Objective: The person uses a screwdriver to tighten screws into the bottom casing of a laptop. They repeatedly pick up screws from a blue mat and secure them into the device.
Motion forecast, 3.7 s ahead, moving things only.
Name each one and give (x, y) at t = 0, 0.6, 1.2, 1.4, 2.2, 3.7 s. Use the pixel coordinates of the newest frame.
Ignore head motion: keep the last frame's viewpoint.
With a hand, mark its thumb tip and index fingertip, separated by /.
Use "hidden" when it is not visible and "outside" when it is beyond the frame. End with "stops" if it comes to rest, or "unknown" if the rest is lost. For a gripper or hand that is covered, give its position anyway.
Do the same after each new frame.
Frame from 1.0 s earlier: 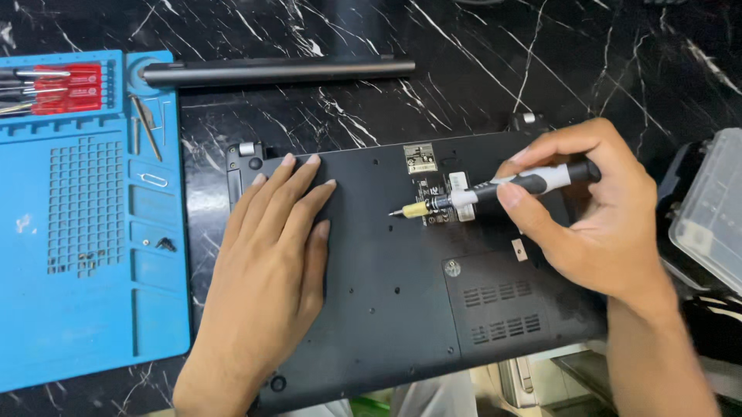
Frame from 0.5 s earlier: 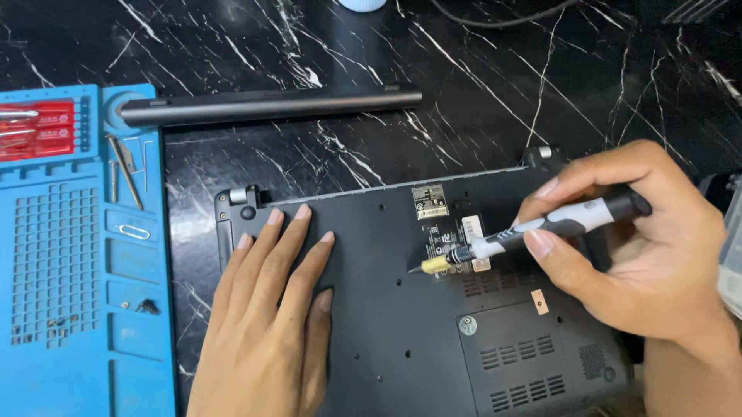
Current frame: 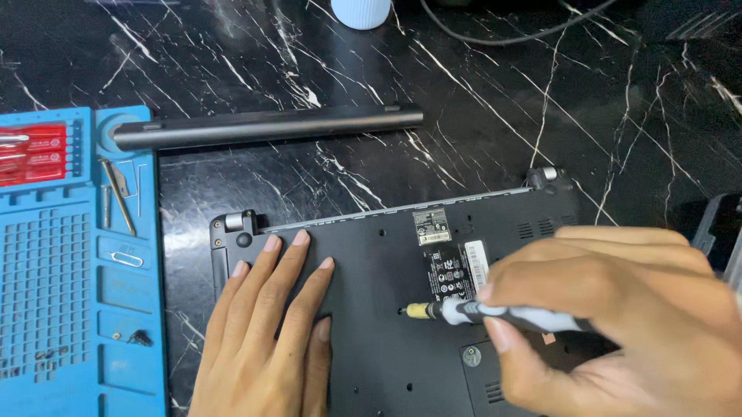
black and white screwdriver: (504, 315) (438, 321) (446, 331) (449, 334) (544, 323) outside
black laptop: (417, 345) (417, 345) (417, 345) (417, 345) (417, 345) (431, 359)
left hand: (322, 328)/(330, 271) (313, 345)/(328, 286) (311, 348)/(326, 289) (311, 349)/(326, 289) (314, 347)/(328, 286) outside/(131, 316)
right hand: (478, 309)/(491, 287) (431, 357)/(428, 325) (449, 373)/(438, 329) (444, 364)/(442, 329) (504, 324)/(533, 303) (637, 300)/(711, 320)

